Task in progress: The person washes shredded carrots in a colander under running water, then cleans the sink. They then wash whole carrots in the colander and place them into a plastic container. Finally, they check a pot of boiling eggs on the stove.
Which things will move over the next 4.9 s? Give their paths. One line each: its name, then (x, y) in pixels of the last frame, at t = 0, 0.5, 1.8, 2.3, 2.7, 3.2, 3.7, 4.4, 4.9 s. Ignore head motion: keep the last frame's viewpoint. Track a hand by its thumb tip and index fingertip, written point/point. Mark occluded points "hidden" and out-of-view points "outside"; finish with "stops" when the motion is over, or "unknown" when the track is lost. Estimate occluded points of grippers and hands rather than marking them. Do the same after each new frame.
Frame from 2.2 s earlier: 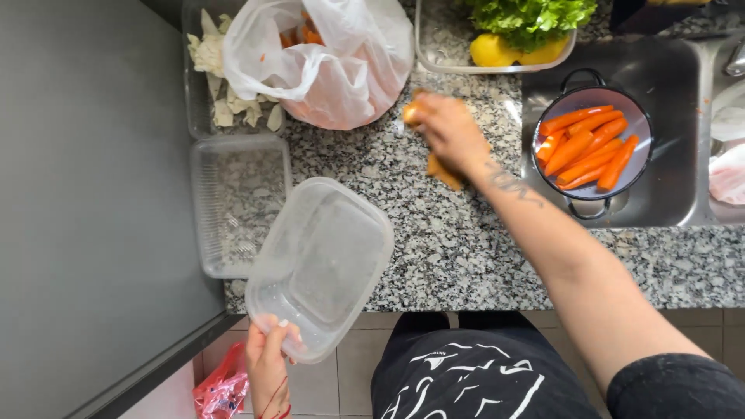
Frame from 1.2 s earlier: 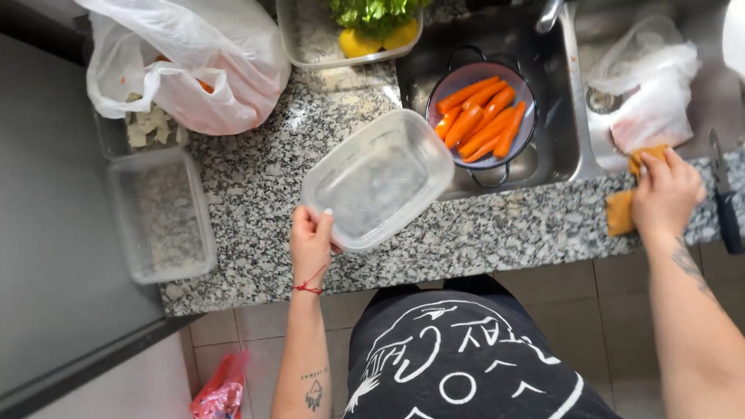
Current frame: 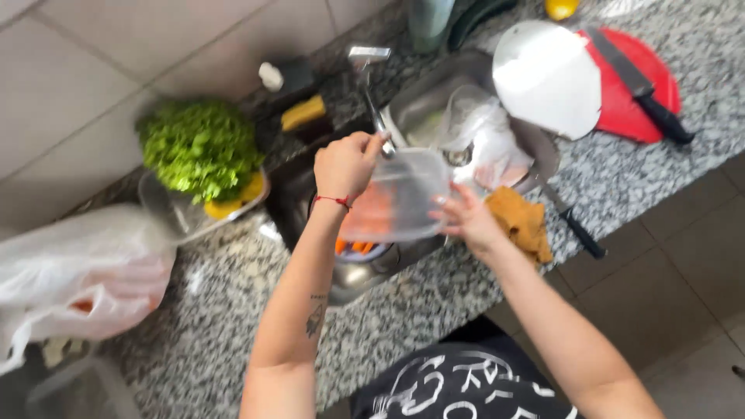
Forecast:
clear rounded plastic container: (390, 196) (387, 169) (339, 228) (233, 330) hidden hidden hidden hidden hidden
left hand: (388, 136)/(378, 148) (368, 59)/(355, 57) (279, 330)/(276, 313) (195, 371)/(200, 362) unknown
right hand: (441, 201)/(450, 181) (437, 162)/(441, 156) (371, 266)/(391, 219) (384, 292)/(385, 264) (503, 261)/(505, 232) (670, 377)/(661, 363) outside outside outside

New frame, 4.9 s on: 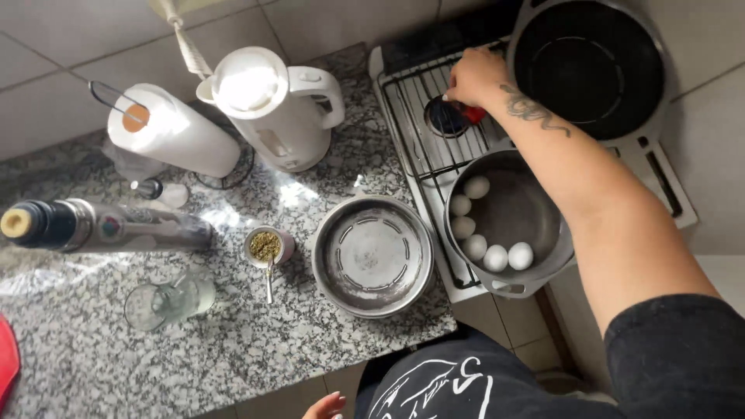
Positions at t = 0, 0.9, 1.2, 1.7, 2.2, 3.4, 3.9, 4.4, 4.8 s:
red and black stove lighter: (473, 109) (472, 97) (472, 97) (480, 101) (472, 107) (436, 137) hidden hidden hidden
left hand: (338, 406)/(337, 385) (359, 411)/(357, 390) (358, 411)/(357, 389) (355, 418)/(353, 396) outside/(351, 401) outside outside outside outside
right hand: (443, 96)/(457, 85) (506, 70)/(485, 62) (487, 62)/(483, 58) (483, 85)/(495, 85) (431, 95)/(451, 69) (386, 113)/(380, 97) outside outside outside

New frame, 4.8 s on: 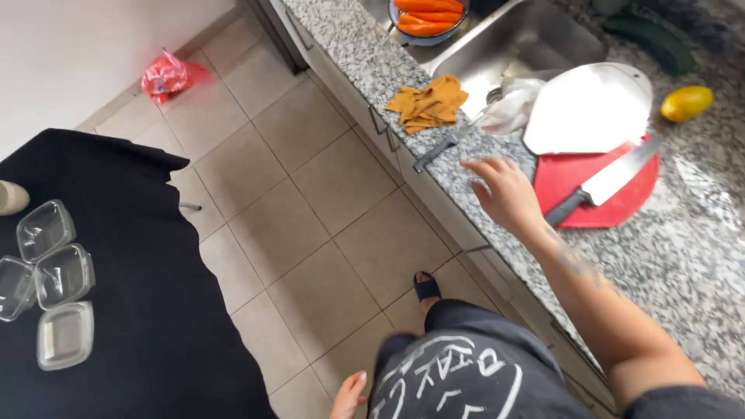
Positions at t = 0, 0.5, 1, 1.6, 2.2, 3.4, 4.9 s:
orange cloth: (427, 104) (409, 82) (336, 10) (425, 81) (435, 107) stops
blue enamel colander: (427, 14) (427, 14) (427, 14) (427, 14) (427, 14) outside outside
bunch of peeled carrots: (427, 15) (427, 15) (427, 15) (427, 15) (427, 15) outside outside
left hand: (364, 374)/(364, 372) (274, 207)/(282, 213) outside outside (422, 5)/outside outside outside
right hand: (473, 184)/(465, 165) (417, 107)/(407, 85) (319, 8)/(316, 10) (406, 50)/(414, 27) outside outside outside

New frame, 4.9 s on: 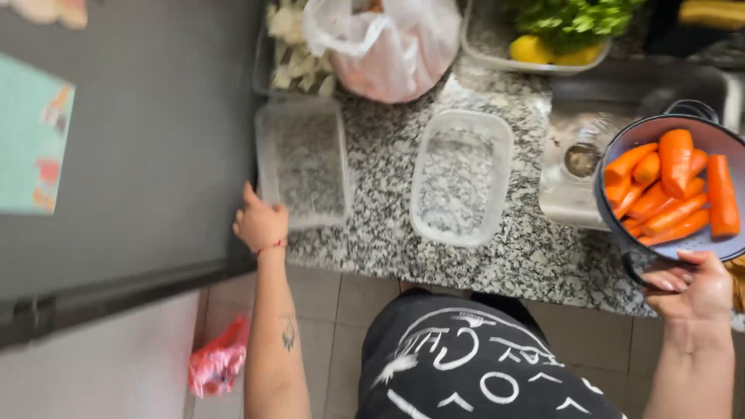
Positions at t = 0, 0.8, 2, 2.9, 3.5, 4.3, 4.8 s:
clear ribbed plastic tray: (304, 162) (460, 173) (447, 156) (329, 185) stops
blue enamel colander: (675, 189) (702, 167) (531, 104) (336, 161) (344, 154) (465, 126) (662, 166)
bunch of peeled carrots: (672, 190) (685, 169) (479, 133) (336, 185) (327, 192) (332, 179) (332, 179)
left hand: (270, 205)/(248, 187) (429, 182)/(423, 155) (411, 189)/(389, 123) (329, 196)/(289, 174) (331, 193)/(319, 175) (297, 227)/(265, 213) (364, 181)/(351, 155)
right hand: (682, 253)/(697, 273) (703, 239)/(721, 257) (555, 190)/(587, 195) (343, 214)/(371, 209) (364, 205)/(388, 205) (504, 192)/(531, 208) (694, 229)/(709, 252)

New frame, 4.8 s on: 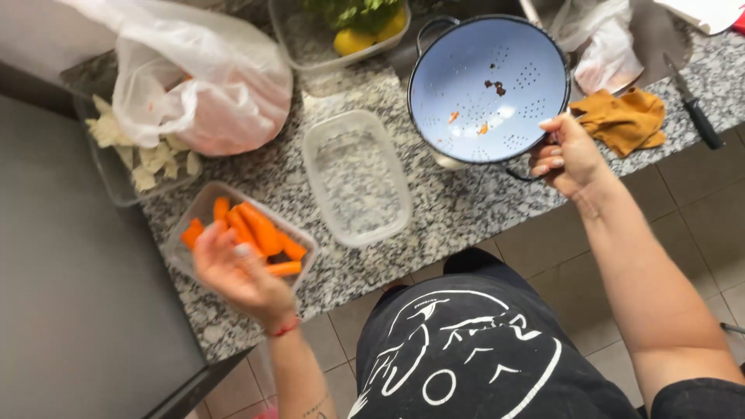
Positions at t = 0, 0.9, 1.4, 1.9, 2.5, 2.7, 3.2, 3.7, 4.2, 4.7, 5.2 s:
blue enamel colander: (489, 90) (525, 43) (508, 39) (508, 19) (507, 14) (500, 12) (491, 16) (479, 16) (483, 22) (471, 48) (467, 84)
left hand: (241, 249)/(218, 232) (504, 76)/(481, 62) (488, 82)/(467, 65) (489, 60)/(456, 19) (490, 43)/outside (484, 44)/outside (462, 47)/outside (449, 48)/outside (452, 42)/outside (444, 61)/(439, 24) (441, 106)/(419, 91)
right hand: (539, 125)/(559, 138) outside outside (489, 74)/(474, 59) (482, 54)/(452, 74) (490, 76)/(484, 58) (491, 92)/(482, 84) (453, 106)/(449, 105) (492, 67)/(491, 69) outside (513, 81)/(515, 76)

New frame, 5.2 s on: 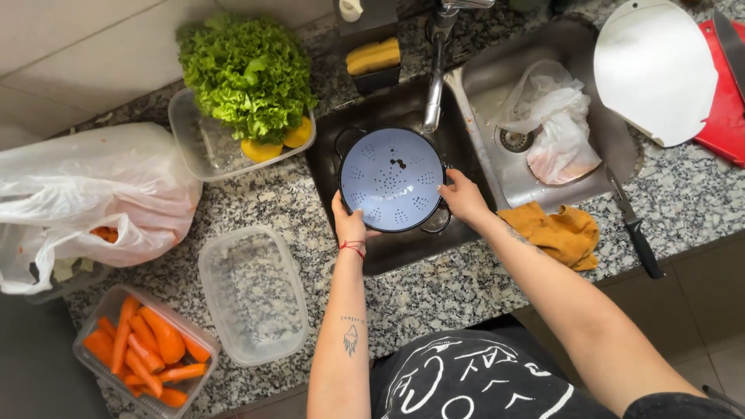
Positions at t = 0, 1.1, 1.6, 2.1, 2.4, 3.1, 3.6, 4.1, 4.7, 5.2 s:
orange cloth: (553, 235) (572, 251) outside outside outside outside outside outside outside outside
left hand: (356, 209)/(336, 189) (596, 250)/(583, 216) outside outside outside outside outside outside outside outside
right hand: (438, 183)/(447, 171) (626, 277)/(647, 240) outside outside outside outside outside outside outside outside

